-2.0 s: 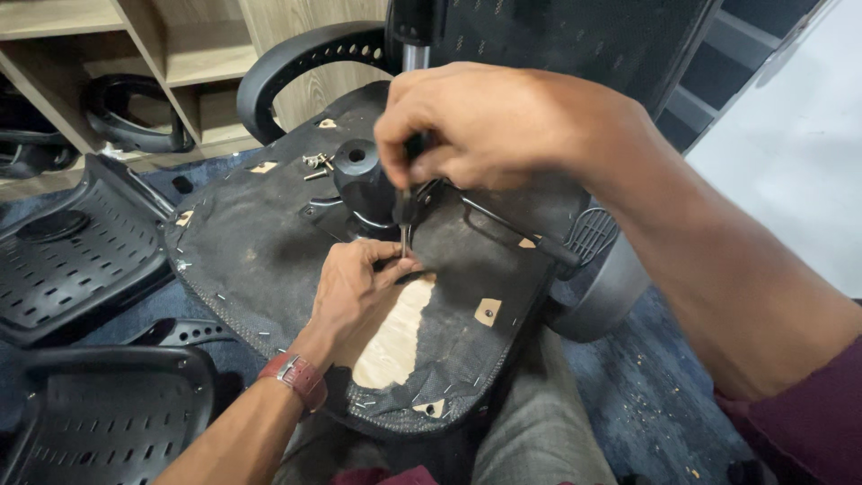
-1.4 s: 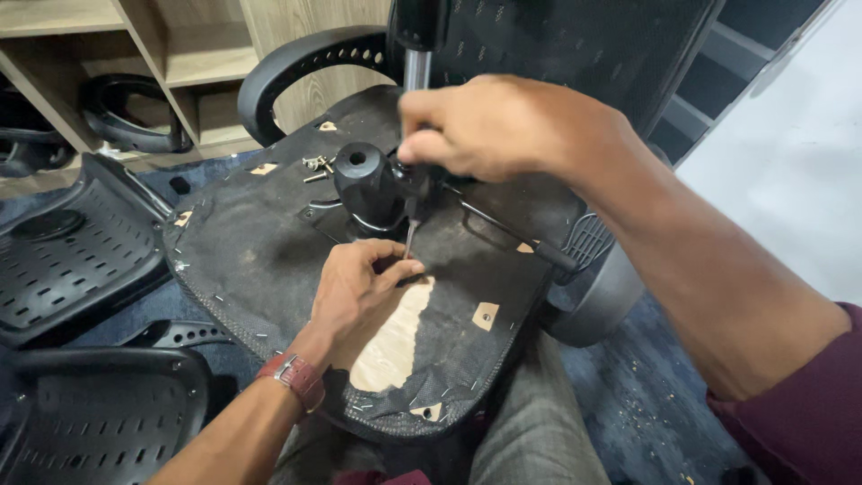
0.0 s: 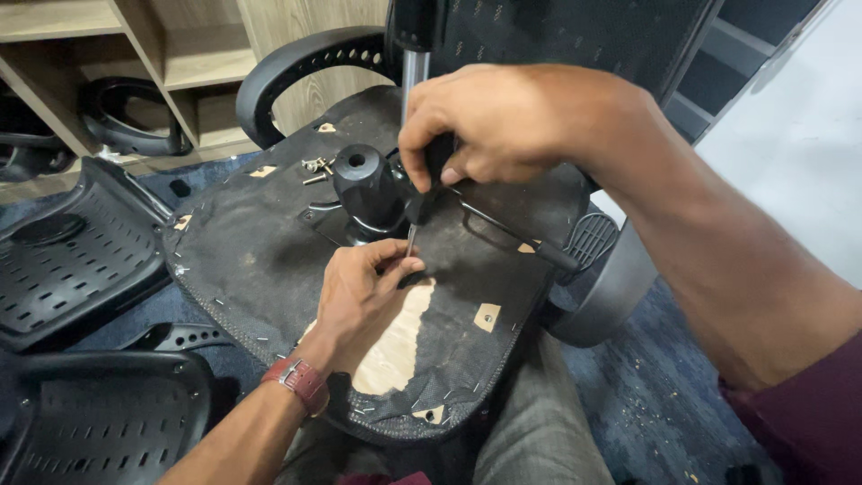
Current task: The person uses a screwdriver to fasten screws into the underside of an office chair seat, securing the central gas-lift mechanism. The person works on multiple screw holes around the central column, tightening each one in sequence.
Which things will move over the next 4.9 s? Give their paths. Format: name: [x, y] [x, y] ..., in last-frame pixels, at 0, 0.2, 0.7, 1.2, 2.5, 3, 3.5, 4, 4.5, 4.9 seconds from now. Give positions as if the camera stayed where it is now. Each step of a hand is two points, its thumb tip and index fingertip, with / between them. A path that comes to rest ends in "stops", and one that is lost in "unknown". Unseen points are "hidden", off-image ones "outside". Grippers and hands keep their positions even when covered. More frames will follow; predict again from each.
black-handled screwdriver: [422, 199] [420, 195] [415, 191] [415, 197] [415, 189] [411, 186] [412, 181] [424, 185] [407, 190] [407, 189]
left hand: [422, 263]/[416, 253] [419, 264]/[415, 259] [419, 267]/[413, 260] [422, 267]/[415, 261] [407, 257]/[413, 251] [408, 259]/[413, 250] [406, 256]/[412, 251] [409, 259]/[411, 249] [409, 263]/[413, 254] [418, 267]/[411, 259]
right hand: [424, 207]/[409, 190] [425, 147]/[454, 136] [404, 129]/[432, 109] [383, 154]/[420, 153] [414, 122]/[446, 126] [389, 145]/[412, 129] [417, 150]/[405, 117] [398, 102]/[468, 138] [400, 176]/[385, 133] [387, 165]/[388, 112]

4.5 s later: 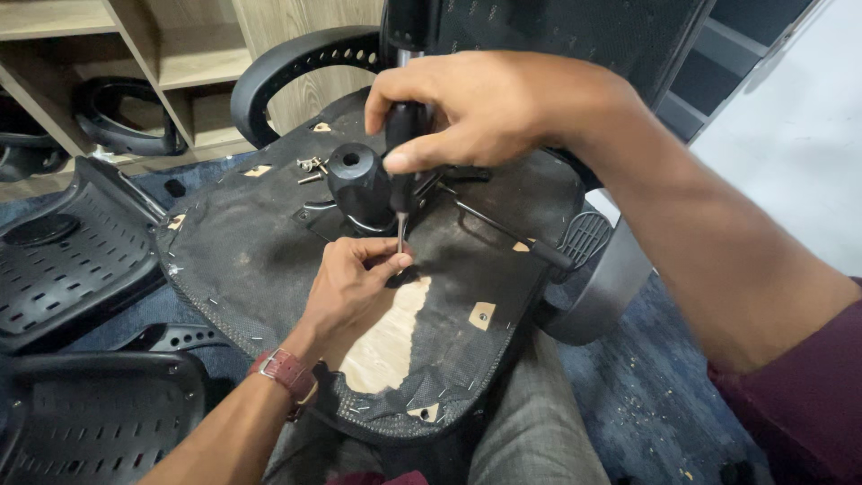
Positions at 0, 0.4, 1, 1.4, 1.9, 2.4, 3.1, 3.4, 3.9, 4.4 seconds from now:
left hand: [405, 259]/[408, 251] [413, 264]/[406, 256] [415, 267]/[406, 260] [412, 263]/[416, 247] [410, 267]/[403, 262] [416, 265]/[407, 258] [412, 263]/[406, 257] [415, 266]/[397, 251] [406, 258]/[398, 252] [402, 225]/[430, 199]
right hand: [392, 171]/[377, 128] [379, 161]/[381, 107] [367, 167]/[360, 101] [399, 170]/[378, 113] [391, 142]/[384, 108] [379, 152]/[389, 100] [368, 160]/[383, 127] [376, 139]/[401, 108] [354, 126]/[366, 85] [397, 159]/[402, 141]

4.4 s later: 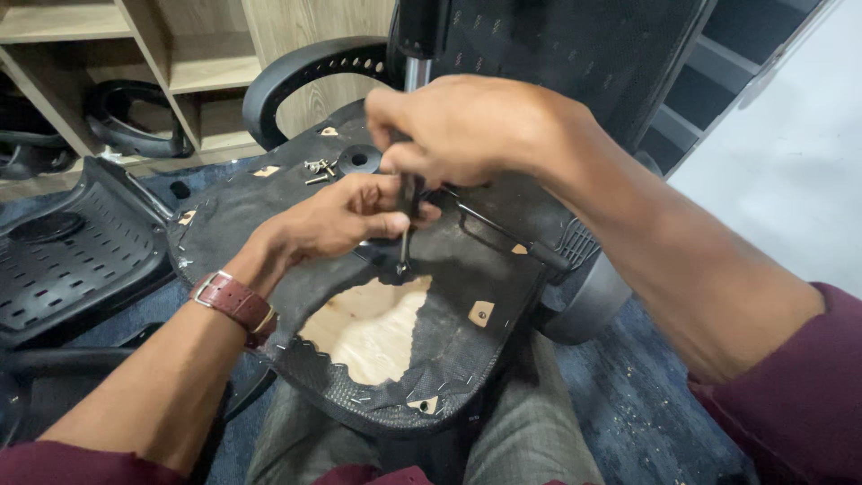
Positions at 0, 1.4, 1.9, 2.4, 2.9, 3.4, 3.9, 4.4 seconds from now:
black-handled screwdriver: [408, 195] [414, 189] [421, 189] [428, 189] [427, 195] [431, 189] stops
left hand: [405, 224]/[432, 199] [410, 239]/[423, 229] [418, 243]/[414, 237] [423, 246]/[413, 248] [422, 254]/[417, 254] [424, 253]/[421, 250] [422, 251]/[412, 250] [421, 248]/[419, 245]
right hand: [403, 158]/[408, 142] [429, 165]/[398, 128] [404, 153]/[403, 130] [434, 168]/[412, 139] [394, 164]/[402, 122] [413, 130]/[449, 120] [430, 140]/[465, 141] [444, 117]/[463, 117]

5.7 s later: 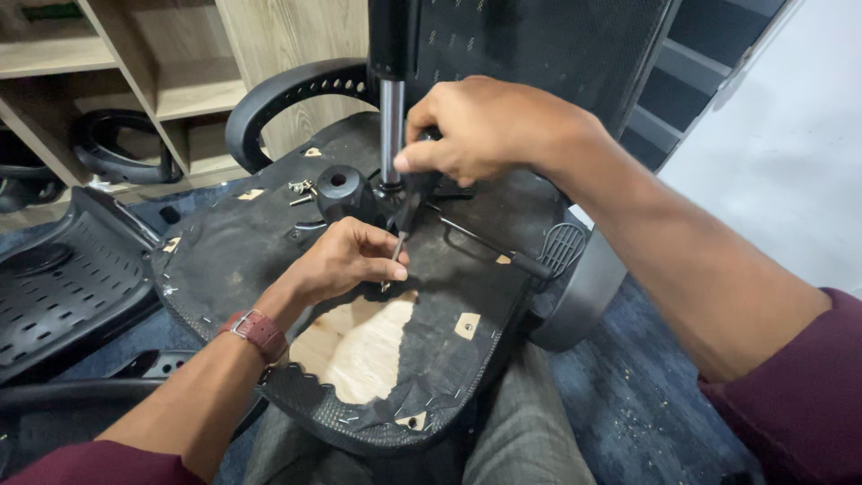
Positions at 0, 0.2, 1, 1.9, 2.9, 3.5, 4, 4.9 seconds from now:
black-handled screwdriver: [409, 205] [403, 208] [393, 203] [395, 208] [404, 216] [390, 225] [412, 211] [388, 198]
left hand: [403, 273]/[404, 268] [393, 271]/[409, 261] [396, 287]/[402, 268] [401, 287]/[389, 266] [403, 240]/[420, 224] [400, 246]/[407, 235] [455, 243]/[439, 234] [429, 232]/[394, 226]
right hand: [406, 168]/[420, 154] [415, 200]/[395, 175] [395, 183]/[373, 139] [386, 178]/[381, 148] [413, 221]/[400, 199] [372, 220]/[410, 214] [428, 228]/[391, 215] [326, 164]/[432, 165]

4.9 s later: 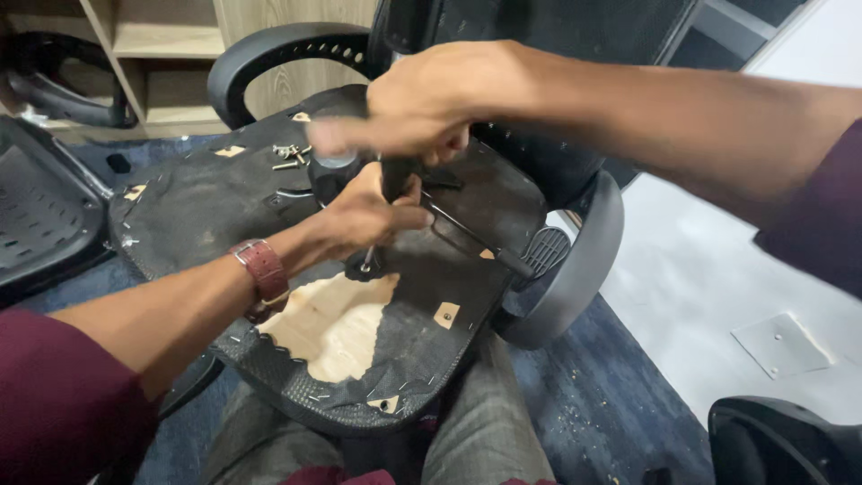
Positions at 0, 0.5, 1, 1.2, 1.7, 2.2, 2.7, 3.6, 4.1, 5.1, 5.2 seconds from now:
black-handled screwdriver: [392, 182] [371, 200] [344, 145] hidden hidden hidden hidden [371, 251] [379, 245] [386, 194] [394, 197]
small silver screw: [365, 268] [372, 270] [373, 267] [373, 266] [375, 263] [378, 261] [381, 260] [380, 272] stops
left hand: [428, 222]/[393, 212] [420, 208]/[394, 198] [413, 202]/[404, 196] [412, 217]/[401, 195] [405, 218]/[405, 200] [411, 216]/[408, 204] [402, 218]/[402, 192] [400, 234]/[389, 221] [395, 243]/[372, 222] [407, 251]/[395, 226] [413, 254]/[390, 233]
right hand: [333, 139]/[441, 154] [336, 160]/[354, 155] [266, 95]/[313, 110] [321, 84]/[358, 126] [329, 80]/[364, 131] [338, 96]/[372, 152] [311, 72]/[359, 126] [310, 76]/[342, 108] [302, 53]/[310, 108] [374, 39]/[370, 102] [383, 54]/[384, 113]

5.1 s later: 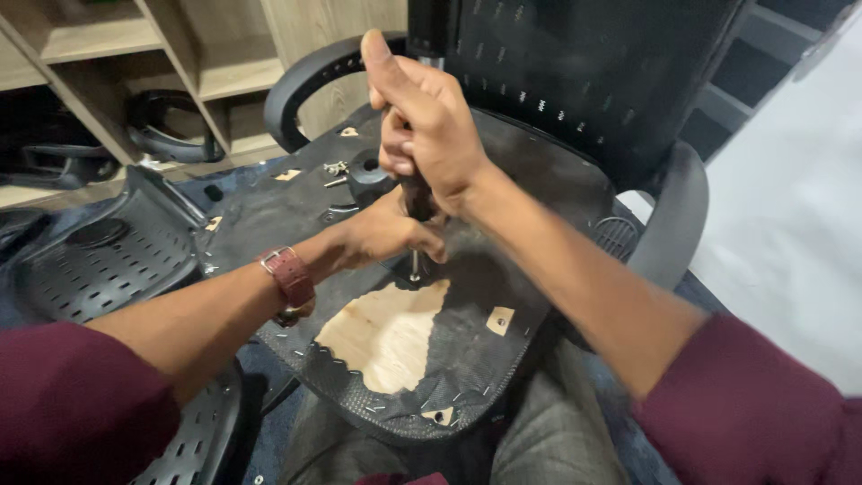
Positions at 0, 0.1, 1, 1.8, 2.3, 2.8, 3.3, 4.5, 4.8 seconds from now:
black-handled screwdriver: [418, 199] [425, 202] [417, 192] [419, 193] [425, 186] [423, 187] [409, 207] [422, 248] [430, 192]
left hand: [448, 253]/[433, 229] [455, 255]/[429, 236] [460, 217]/[438, 216] [468, 216]/[437, 244] [466, 191]/[447, 203] [469, 198]/[442, 213] [446, 203]/[437, 213] [460, 202]/[465, 201] [472, 196]/[456, 215]
right hand: [381, 48]/[388, 111] [389, 62]/[402, 120] [371, 70]/[381, 109] [414, 214]/[407, 182] [380, 144]/[471, 152] [431, 190]/[405, 162] [337, 163]/[389, 133] [393, 206]/[372, 155] [407, 172]/[433, 158]

